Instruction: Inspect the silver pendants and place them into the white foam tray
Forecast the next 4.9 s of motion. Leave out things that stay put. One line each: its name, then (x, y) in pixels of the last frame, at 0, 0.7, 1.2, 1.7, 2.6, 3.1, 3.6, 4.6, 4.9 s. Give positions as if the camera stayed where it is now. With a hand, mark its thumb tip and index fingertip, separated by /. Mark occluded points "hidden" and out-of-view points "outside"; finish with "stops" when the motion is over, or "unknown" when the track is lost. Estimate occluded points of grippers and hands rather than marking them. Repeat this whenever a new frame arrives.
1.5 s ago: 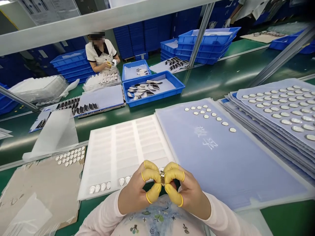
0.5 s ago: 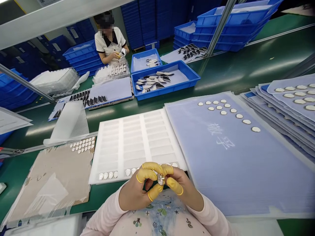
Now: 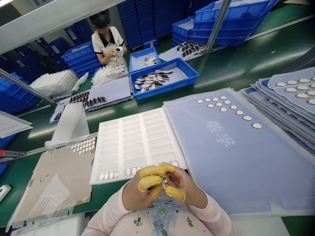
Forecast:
round silver pendant: (163, 182) (160, 177) (161, 178) (159, 179) (155, 180) (163, 161) (168, 155) (167, 155) (166, 158)
round silver pendant: (165, 182) (162, 178) (162, 178) (169, 179) (167, 179) (173, 160) (171, 155) stops
left hand: (158, 182)/(161, 181) (162, 179)/(161, 174) (161, 182)/(161, 173) (159, 187)/(158, 173) (153, 189)/(150, 174) (163, 163)/(163, 161) (167, 158)/(167, 159) (162, 165)/(168, 160) (158, 166)/(171, 164)
right hand: (162, 190)/(162, 181) (163, 181)/(156, 172) (161, 182)/(156, 173) (165, 185)/(167, 179) (165, 188)/(167, 174) (177, 162)/(172, 158) (174, 157)/(171, 156) (174, 167)/(170, 165) (197, 188)/(187, 185)

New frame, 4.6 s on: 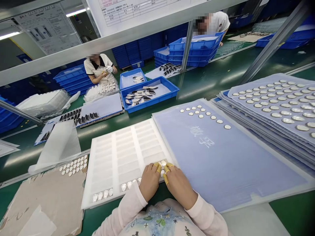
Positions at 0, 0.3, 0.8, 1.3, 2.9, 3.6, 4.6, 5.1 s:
round silver pendant: (182, 111) (182, 111) (182, 111) (183, 110) (177, 148) (171, 176) (157, 186) (158, 183)
round silver pendant: (227, 127) (227, 127) (227, 127) (230, 125) hidden (173, 176) (159, 187) (160, 182)
left hand: (156, 174)/(162, 169) (152, 175)/(164, 171) (172, 133)/(177, 135) (185, 114)/(183, 111) (176, 151)/(176, 156) (169, 184)/(172, 182) (156, 193)/(153, 185) (154, 179)/(158, 174)
right hand: (167, 174)/(164, 173) (187, 189)/(179, 188) (225, 126)/(229, 125) (227, 126)/(228, 126) unknown

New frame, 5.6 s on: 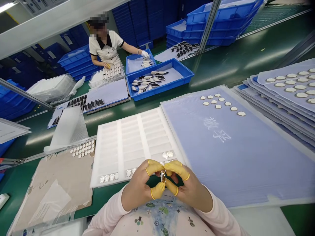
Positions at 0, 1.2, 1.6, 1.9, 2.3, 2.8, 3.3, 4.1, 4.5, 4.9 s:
round silver pendant: (162, 176) (158, 174) (157, 173) (155, 173) (152, 176) (153, 174) (157, 156) (154, 157) stops
round silver pendant: (164, 176) (160, 175) (158, 174) (165, 174) (166, 176) (168, 174) (161, 154) (158, 157) stops
left hand: (164, 182)/(167, 171) (156, 178)/(157, 168) (155, 175)/(156, 165) (154, 177)/(154, 167) (148, 181)/(151, 169) (149, 175)/(152, 166) (156, 158)/(158, 159) (154, 161)/(157, 159) (154, 163)/(157, 160) (153, 164)/(157, 164)
right hand: (168, 176)/(162, 169) (159, 184)/(156, 169) (159, 176)/(155, 168) (165, 182)/(163, 168) (167, 185)/(164, 170) (172, 181)/(169, 167) (166, 160)/(162, 157) (164, 159)/(163, 161) (166, 160)/(164, 162) (168, 165)/(165, 166)

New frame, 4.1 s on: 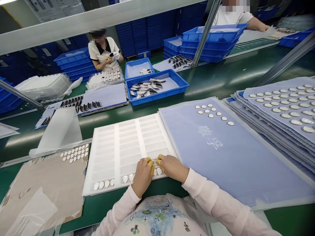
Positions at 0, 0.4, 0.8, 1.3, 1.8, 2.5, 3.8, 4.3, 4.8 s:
round silver pendant: (200, 112) (200, 112) (200, 112) (200, 112) (200, 112) (200, 112) (187, 165) (168, 182) (158, 189)
round silver pendant: (230, 123) (230, 123) (230, 123) (230, 123) (228, 122) (227, 123) (198, 135) (170, 181) (160, 189)
left hand: (151, 166)/(155, 164) (152, 168)/(155, 165) (150, 169)/(154, 170) (169, 148)/(174, 149) (199, 118)/(199, 117) (201, 115)/(199, 112) (183, 169)/(183, 174) (164, 188)/(167, 188) (159, 199)/(160, 195)
right hand: (161, 165)/(160, 166) (163, 165)/(161, 167) (165, 171)/(163, 171) (229, 126)/(227, 127) (227, 123)/(230, 123) (225, 124)/(228, 124) (203, 139)/(201, 141) (170, 186)/(172, 192) (162, 192)/(163, 198)

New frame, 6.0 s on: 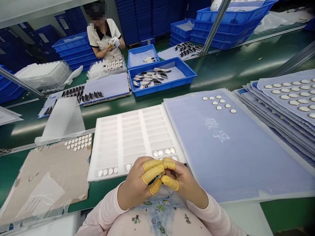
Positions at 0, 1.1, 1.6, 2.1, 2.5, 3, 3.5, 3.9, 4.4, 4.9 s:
round silver pendant: (161, 175) (157, 174) (157, 173) (160, 173) (157, 171) (152, 171) (150, 170) (149, 168) (148, 167) (147, 165)
round silver pendant: (163, 176) (159, 175) (159, 173) (162, 173) (159, 171) (164, 173) (164, 170) (155, 180) (164, 179) (152, 187)
left hand: (161, 177)/(166, 167) (159, 178)/(160, 167) (156, 175)/(161, 165) (153, 171)/(162, 165) (157, 175)/(157, 164) (148, 174)/(154, 163) (145, 170)/(151, 163) (146, 170)/(150, 162) (145, 172)/(148, 163) (145, 167)/(146, 159)
right hand: (164, 180)/(163, 178) (162, 172)/(153, 165) (163, 166)/(158, 174) (160, 176)/(156, 169) (158, 175)/(155, 165) (169, 184)/(163, 165) (167, 180)/(160, 161) (156, 188)/(146, 170) (164, 190)/(158, 170) (153, 195)/(145, 181)

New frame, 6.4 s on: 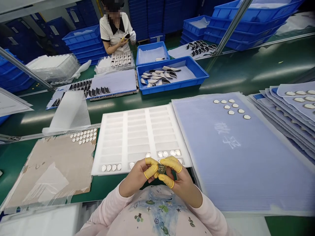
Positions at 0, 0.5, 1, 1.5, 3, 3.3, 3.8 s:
round silver pendant: (161, 168) (161, 167) (140, 159) (144, 156) hidden hidden hidden
round silver pendant: (216, 102) (216, 102) (216, 102) (216, 102) hidden (227, 100) (246, 101)
round silver pendant: (231, 112) (231, 112) (231, 112) (231, 112) (239, 110) (239, 110) (245, 107)
left hand: (159, 165)/(157, 171) (159, 166)/(156, 170) (139, 159)/(138, 164) (138, 158)/(143, 160) unknown
right hand: (161, 174)/(160, 163) (160, 170)/(159, 163) (169, 161)/(166, 157) (175, 170)/(170, 166) (230, 114)/(231, 114) (230, 114)/(229, 114) (238, 112)/(233, 112)

